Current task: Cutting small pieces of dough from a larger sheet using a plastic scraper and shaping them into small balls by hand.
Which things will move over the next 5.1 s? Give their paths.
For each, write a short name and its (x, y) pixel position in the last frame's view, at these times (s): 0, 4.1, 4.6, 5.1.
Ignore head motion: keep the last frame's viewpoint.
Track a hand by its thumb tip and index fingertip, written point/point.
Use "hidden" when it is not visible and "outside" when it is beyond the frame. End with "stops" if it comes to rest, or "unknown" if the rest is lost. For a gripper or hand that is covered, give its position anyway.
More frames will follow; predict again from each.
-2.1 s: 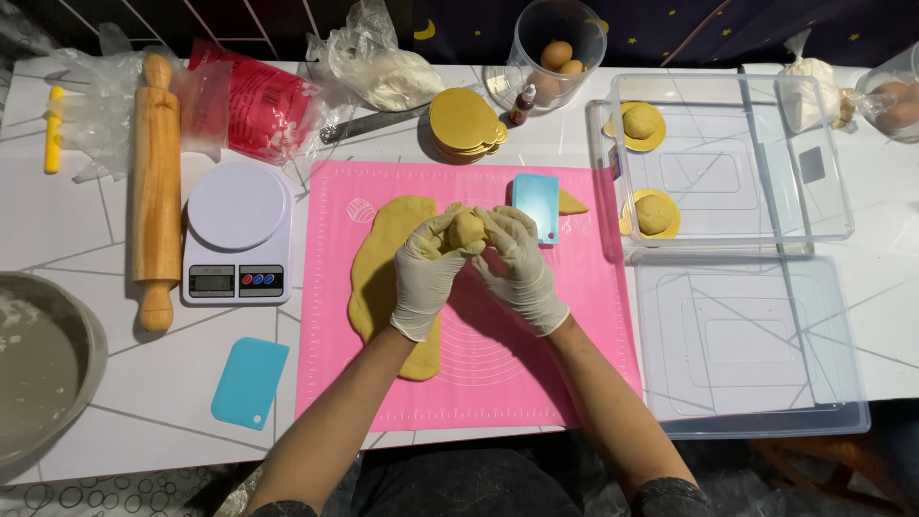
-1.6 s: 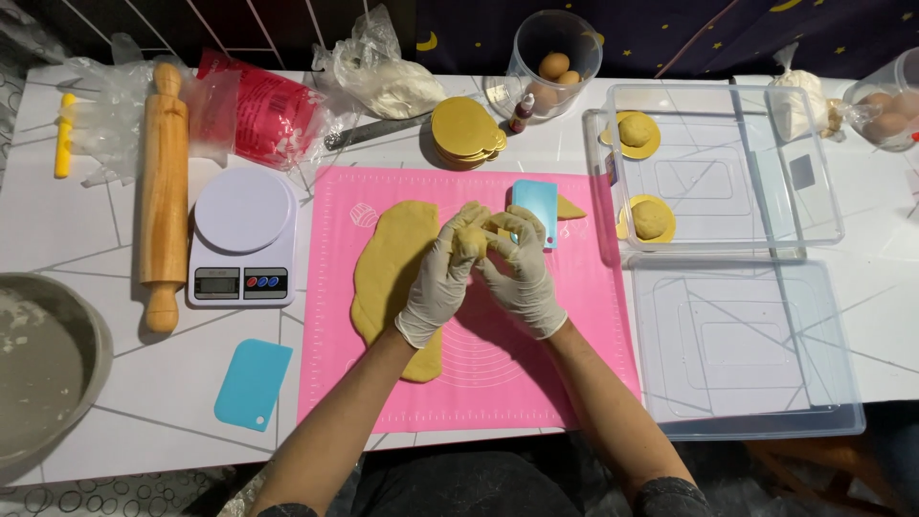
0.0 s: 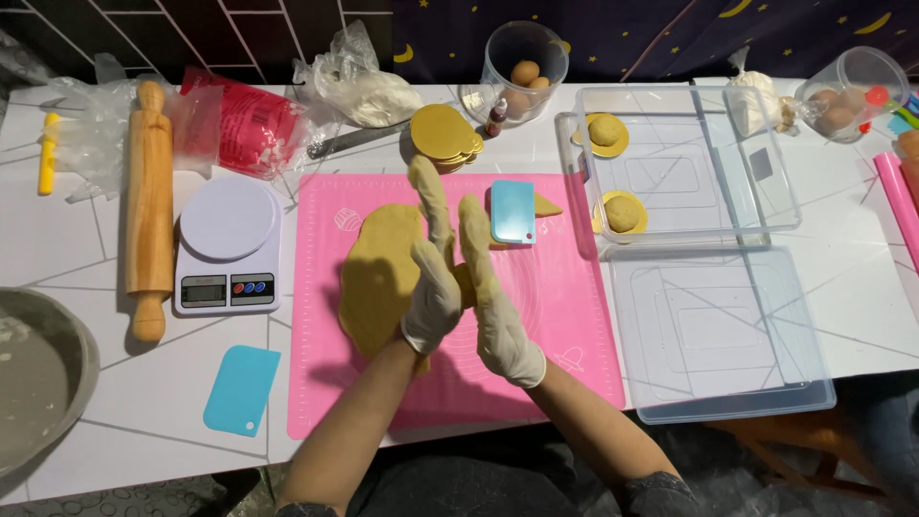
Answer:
small yellow dough ball: (464, 284) (495, 309) stops
left hand: (440, 241)/(433, 176) (410, 288)/(413, 183) (449, 295)/(443, 219) (460, 298)/(462, 221)
right hand: (493, 224)/(497, 166) (527, 263)/(494, 197) (531, 243)/(495, 179) (504, 245)/(474, 196)

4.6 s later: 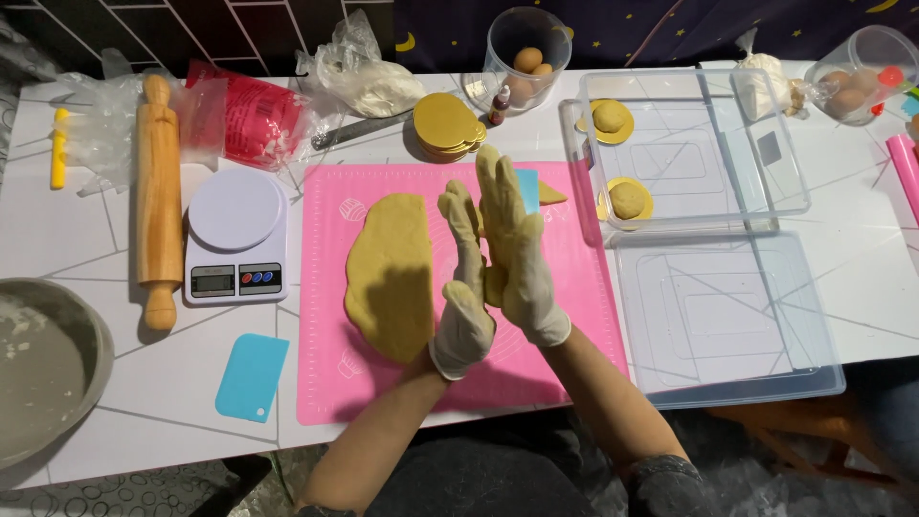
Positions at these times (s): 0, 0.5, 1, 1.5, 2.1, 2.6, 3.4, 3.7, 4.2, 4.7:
small yellow dough ball: (492, 284) (495, 287) (456, 275) (477, 226) (486, 232) (474, 246) (472, 238) (472, 249) (485, 237) (473, 242)
left hand: (452, 276)/(445, 201) (463, 278)/(464, 200) (404, 201)/(379, 160) (481, 247)/(466, 201) (479, 247)/(480, 207) (495, 259)/(483, 228) (468, 233)/(454, 210) (467, 233)/(458, 223) (486, 252)/(475, 227) (474, 242)/(469, 223)
right hand: (533, 221)/(497, 160) (506, 226)/(477, 178) (436, 300)/(439, 242) (459, 224)/(446, 221) (486, 231)/(473, 225) (510, 223)/(463, 225) (472, 256)/(482, 207) (454, 270)/(468, 219) (464, 248)/(469, 240) (463, 261)/(475, 217)

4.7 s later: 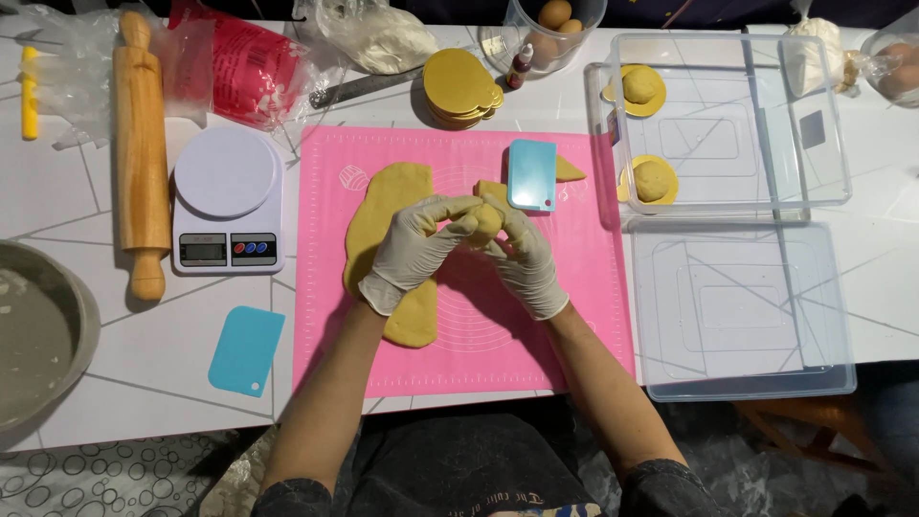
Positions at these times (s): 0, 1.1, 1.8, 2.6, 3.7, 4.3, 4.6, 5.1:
small yellow dough ball: (484, 223) (519, 213) (494, 218) (496, 219) (483, 212) (497, 218) stops
left hand: (485, 223)/(481, 202) (496, 229)/(492, 190) (492, 225)/(484, 197) (484, 219)/(481, 189) (475, 232)/(476, 186) (495, 231)/(492, 209) (499, 227)/(503, 214) (495, 241)/(486, 188)
right hand: (471, 241)/(488, 195) (495, 223)/(501, 207) (505, 212)/(498, 194) (481, 239)/(480, 200) (482, 234)/(499, 193) (486, 223)/(496, 208) (493, 216)/(506, 223) (504, 216)/(485, 196)

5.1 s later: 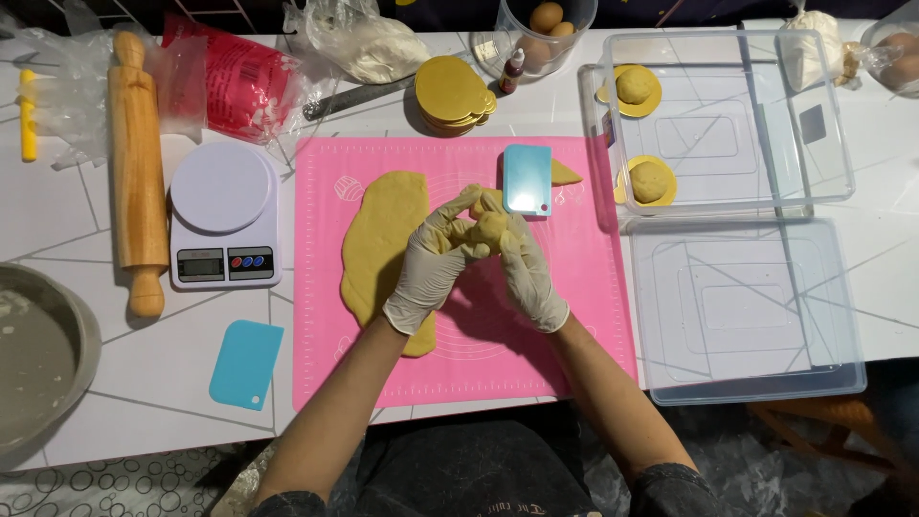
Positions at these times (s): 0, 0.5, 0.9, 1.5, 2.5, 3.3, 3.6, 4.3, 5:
small yellow dough ball: (492, 228) (490, 240) (495, 218) (488, 227) (477, 238) (488, 224) (487, 227) (467, 219) (521, 266)
left hand: (489, 249)/(478, 195) (486, 241)/(476, 227) (489, 237)/(482, 198) (490, 241)/(481, 222) (485, 242)/(468, 218) (489, 232)/(487, 219) (488, 237)/(478, 213) (477, 236)/(471, 209) (445, 215)/(462, 160)
right hand: (495, 225)/(476, 204) (483, 249)/(471, 231) (489, 232)/(498, 206) (498, 218)/(494, 203) (481, 240)/(476, 243) (496, 217)/(500, 196) (488, 229)/(467, 226) (511, 231)/(493, 219) (547, 215)/(508, 156)

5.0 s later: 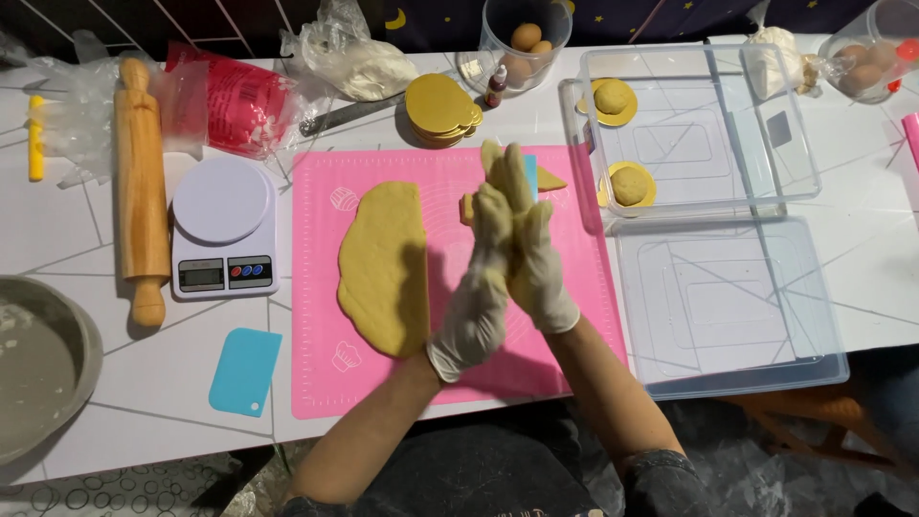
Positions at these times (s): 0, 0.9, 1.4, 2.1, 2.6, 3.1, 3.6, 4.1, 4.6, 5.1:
small yellow dough ball: (511, 258) (487, 253) (474, 249) (469, 251) (465, 253) (470, 247) (498, 249) (506, 250) (469, 254) (473, 252)
left hand: (439, 211)/(455, 163) (497, 280)/(487, 251) (480, 207)/(455, 144) (429, 206)/(417, 124) (417, 240)/(418, 134) (429, 223)/(419, 131) (479, 272)/(465, 187) (465, 277)/(467, 174) (453, 262)/(431, 213) (420, 239)/(415, 134)
right hand: (534, 209)/(497, 157) (507, 195)/(499, 138) (499, 198)/(465, 164) (493, 199)/(476, 143) (504, 191)/(478, 152) (478, 226)/(479, 152) (492, 199)/(495, 127) (525, 174)/(500, 119) (476, 208)/(463, 152) (504, 228)/(481, 158)

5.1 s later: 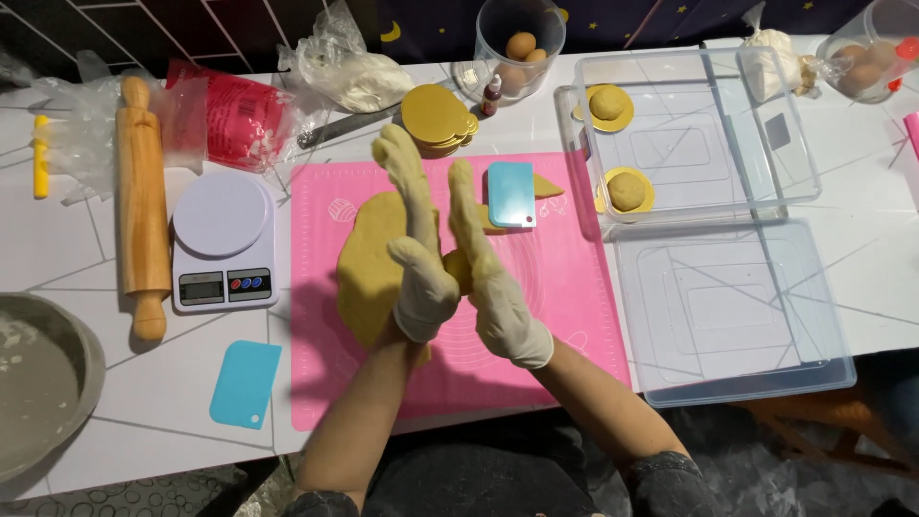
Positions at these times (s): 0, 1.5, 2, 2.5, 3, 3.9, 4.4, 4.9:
small yellow dough ball: (457, 270) (465, 281) (475, 276) (484, 271) (439, 273) (476, 240) (446, 234) (464, 285)
left hand: (402, 259)/(395, 155) (410, 289)/(427, 176) (409, 255)/(395, 153) (466, 288)/(445, 240) (331, 242)/(328, 146) (477, 257)/(473, 215) (474, 244)/(452, 194) (469, 254)/(475, 200)
right hand: (485, 245)/(464, 175) (476, 222)/(459, 172) (463, 261)/(454, 183) (516, 253)/(498, 153) (434, 303)/(436, 229) (458, 261)/(464, 245) (485, 247)/(482, 189) (493, 289)/(474, 195)

